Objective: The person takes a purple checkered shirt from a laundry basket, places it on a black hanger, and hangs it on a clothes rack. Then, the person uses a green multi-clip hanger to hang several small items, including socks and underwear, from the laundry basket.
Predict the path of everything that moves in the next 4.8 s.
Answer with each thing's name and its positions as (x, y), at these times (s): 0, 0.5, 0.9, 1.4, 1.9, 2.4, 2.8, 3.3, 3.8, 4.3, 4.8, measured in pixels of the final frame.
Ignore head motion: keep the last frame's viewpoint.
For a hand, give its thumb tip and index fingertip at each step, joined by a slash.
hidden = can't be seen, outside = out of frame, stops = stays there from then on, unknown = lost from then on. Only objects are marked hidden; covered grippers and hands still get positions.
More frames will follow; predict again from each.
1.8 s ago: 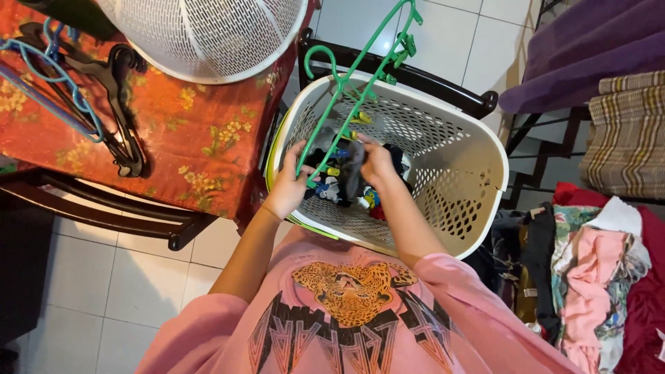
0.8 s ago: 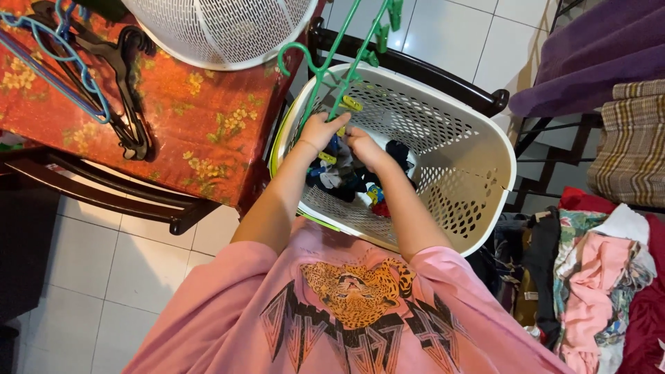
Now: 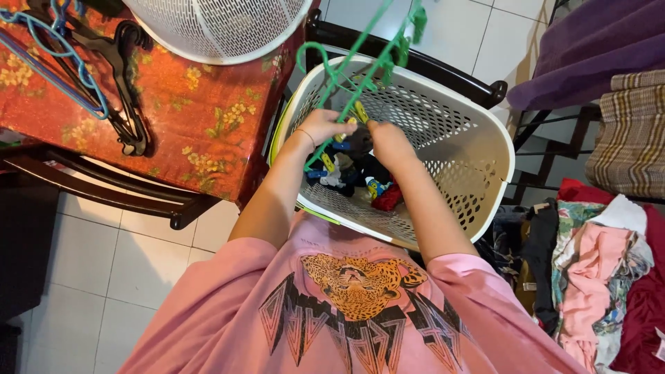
green multi-clip hanger: (346, 83) (333, 72) (332, 75) (339, 79) (340, 55) (337, 58) (339, 61) (344, 72) (323, 79) (340, 105) (355, 101)
gray sock: (359, 143) (354, 153) (361, 143) (359, 146) (346, 126) (348, 115) (357, 110) (356, 118) (346, 132) hidden hidden
blue and yellow patterned underwear: (378, 189) (378, 189) (378, 189) (378, 189) (378, 189) (378, 189) (378, 189) (362, 169) (371, 137) (438, 161) (459, 178)
left hand: (354, 127)/(345, 124) (358, 120)/(349, 110) (351, 122)/(340, 122) (356, 123)/(344, 127) (358, 108)/(343, 91) (339, 113)/(332, 87) (344, 110)/(339, 87) (345, 114)/(339, 103) (357, 111)/(346, 111) (383, 140)/(379, 114) (386, 135)/(380, 125)
right hand: (376, 140)/(372, 133) (367, 140)/(361, 127) (371, 131)/(383, 115) (369, 123)/(383, 110) (402, 146)/(399, 142) (358, 182)/(356, 182) (363, 193)/(358, 185) (369, 198)/(368, 192) (371, 160)/(374, 156) (419, 167)/(411, 163) (457, 155)/(445, 159)

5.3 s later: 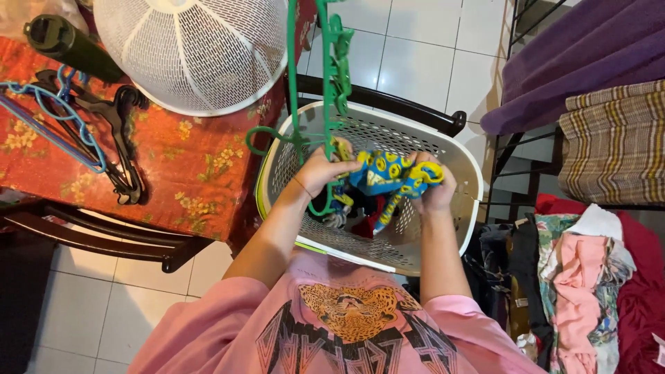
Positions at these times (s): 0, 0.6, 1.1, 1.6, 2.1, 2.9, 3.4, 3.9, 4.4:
green multi-clip hanger: (314, 138) (319, 132) (343, 137) (345, 137) (347, 131) (334, 120) (331, 121) (327, 126) (324, 128)
gray sock: hidden hidden hidden (324, 196) (321, 192) (341, 182) (330, 180) (335, 181) (328, 186)
blue and yellow patterned underwear: (389, 177) (378, 181) (360, 196) (355, 192) (353, 187) (369, 173) (366, 174) (364, 184) (364, 186)
left hand: (358, 168)/(348, 156) (358, 185)/(365, 162) (365, 198)/(368, 182) (359, 193)/(362, 179) (364, 180)/(359, 158) (353, 146)/(340, 122) (347, 131)/(335, 141) (347, 135)/(331, 132) (346, 134)/(331, 135)
right hand: (431, 173)/(424, 174) (412, 171)/(401, 147) (370, 160)/(383, 151) (367, 149)/(377, 145) (371, 156)/(369, 158) (380, 158)/(375, 163) (364, 166)/(367, 160) (357, 170)/(363, 175) (363, 182)/(367, 166)

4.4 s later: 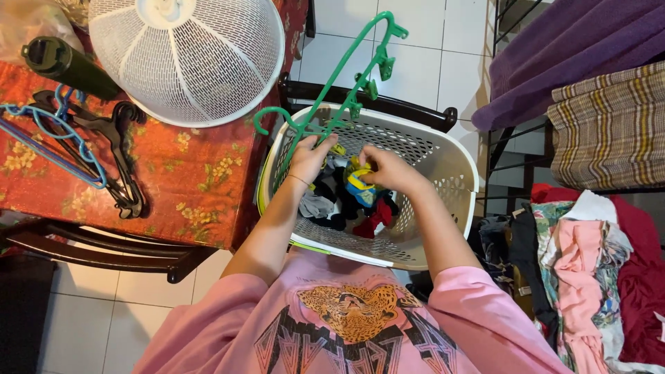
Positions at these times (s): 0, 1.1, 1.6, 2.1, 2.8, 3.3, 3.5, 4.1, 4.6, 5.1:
green multi-clip hanger: (317, 130) (318, 134) (325, 134) (328, 133) (299, 126) (304, 127) (306, 129) (304, 125) (319, 136) (341, 144)
blue and yellow patterned underwear: (359, 183) (357, 185) (354, 185) (354, 179) (327, 147) (333, 144) (335, 144) (333, 140) (340, 156) (358, 174)
red underwear: (374, 217) (374, 217) (374, 217) (374, 217) (374, 217) (374, 217) (374, 217) (373, 211) (379, 193) (389, 156)
left hand: (339, 135)/(325, 137) (345, 143)/(340, 140) (350, 146)/(338, 147) (354, 148)/(344, 144) (315, 132)/(317, 131) (318, 132)/(324, 132) (319, 133)/(324, 131) (317, 128)/(322, 128) (325, 137)/(333, 147) (355, 149)/(349, 170)
right hand: (359, 181)/(362, 165) (355, 174)/(355, 172) (357, 170)/(359, 165) (355, 158)/(356, 152) (382, 201)/(376, 199) (371, 182)/(373, 182) (391, 171)/(387, 164) (387, 210)/(389, 206) (390, 181)/(393, 178) (406, 158)/(397, 156)

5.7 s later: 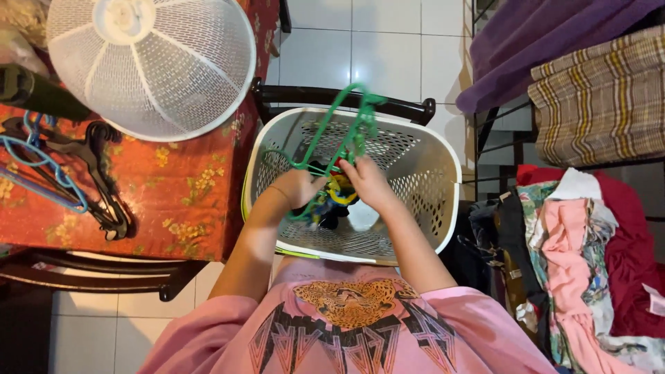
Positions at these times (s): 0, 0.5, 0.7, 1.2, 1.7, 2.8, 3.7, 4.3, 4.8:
green multi-clip hanger: (322, 166) (321, 157) (321, 157) (320, 161) (325, 165) (324, 167) (331, 123) (340, 109) (333, 112)
blue and yellow patterned underwear: (339, 191) (342, 198) (340, 193) (334, 203) (342, 215) (342, 206) (343, 171) (341, 162) (340, 156)
red underwear: (356, 172) (340, 184) (357, 172) (360, 189) (356, 193) (360, 185) (383, 148) (364, 144) (361, 128)
left hand: (329, 173)/(313, 194) (347, 149)/(348, 148) (346, 156)/(344, 146) (357, 166)/(333, 152) (360, 164)/(337, 163) (361, 171)/(355, 159) (364, 134)/(367, 122) (361, 126)/(363, 129) (362, 120)/(358, 126)
right hand: (342, 162)/(343, 163) (338, 174)/(344, 173) (350, 183)/(351, 170) (372, 179)/(369, 168) (371, 177)/(371, 168) (370, 156)/(379, 151) (411, 127)/(421, 108) (350, 203)/(341, 201) (347, 179)/(346, 176)

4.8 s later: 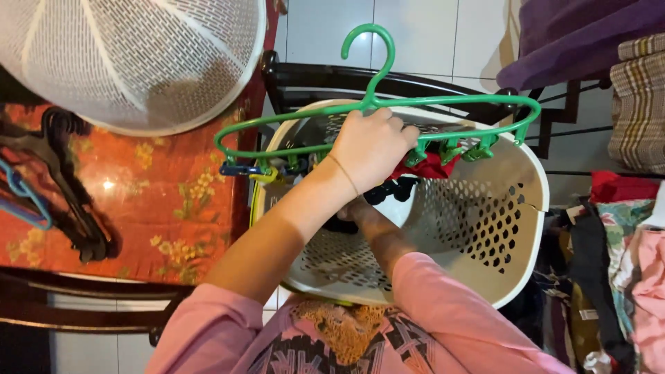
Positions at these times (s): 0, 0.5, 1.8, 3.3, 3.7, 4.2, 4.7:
green multi-clip hanger: (372, 121) (367, 113) (354, 120) (352, 132) (353, 139) stops
gray sock: (294, 169) hidden hidden hidden hidden (285, 186) (290, 186)
blue and yellow patterned underwear: (379, 183) (377, 174) (362, 180) (361, 190) stops
red underwear: (426, 164) (419, 158) (408, 159) (411, 171) (411, 181) (411, 173) (405, 172)
black underwear: hidden hidden (397, 201) (411, 220) (402, 235) (393, 207) (398, 209)
left hand: (412, 135)/(405, 142) (414, 129)/(399, 132) (390, 130)/(382, 133) (393, 149)/(390, 143) (394, 155)/(391, 149) (392, 152)/(389, 149) (389, 152)/(382, 152)
right hand: (367, 181)/(365, 176) (394, 177)/(394, 176) (398, 195)/(398, 192) (425, 233)/(430, 217) (422, 220)/(425, 215) (381, 232)/(383, 234) (384, 235)/(376, 227)

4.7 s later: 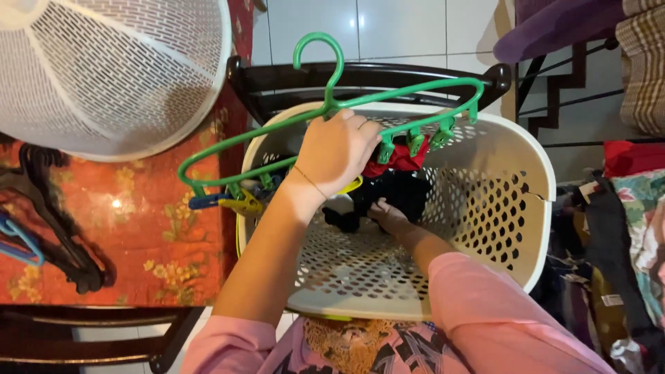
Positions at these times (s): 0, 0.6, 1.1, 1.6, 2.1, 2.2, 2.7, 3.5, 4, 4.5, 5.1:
green multi-clip hanger: (335, 127) (335, 127) (327, 151) (319, 160) (304, 173) (296, 170) (298, 175) (326, 188) (331, 221) (317, 185) (313, 204)
gray sock: (270, 188) (270, 185) (299, 217) (333, 253) (342, 256) (338, 255) (339, 273) (339, 286) (348, 317) (345, 286) (345, 301)
blue and yellow patterned underwear: (351, 185) (350, 187) (364, 192) (350, 218) (342, 223) (337, 225) (337, 233) (364, 244) (366, 270) (360, 237) (362, 260)
red underwear: (397, 158) (395, 169) (414, 159) (422, 154) (403, 147) (399, 147) (401, 148) (415, 183) (409, 180) (404, 177) (404, 194)
black underwear: (400, 197) (382, 207) (401, 226) (398, 232) (400, 233) (398, 227) (381, 227) (456, 154) (435, 178) (462, 180) (463, 194)
left hand: (376, 137)/(369, 138) (375, 142)/(381, 133) (404, 222)/(395, 184) (394, 213)/(375, 183) (389, 207)/(372, 192) (379, 200)/(367, 187) (387, 203)/(374, 194) (383, 199)/(378, 143) (488, 162)/(425, 76) (463, 83)/(430, 46) (434, 83)/(423, 63)
right hand: (390, 225)/(381, 218) (372, 208)/(373, 203) (410, 215)/(414, 196) (402, 224)/(406, 197) (425, 203)/(426, 165) (434, 195)/(458, 150) (400, 183)/(408, 169) (487, 95)/(483, 93) (434, 103)/(431, 95) (485, 139)/(457, 116) (494, 147)/(483, 124)

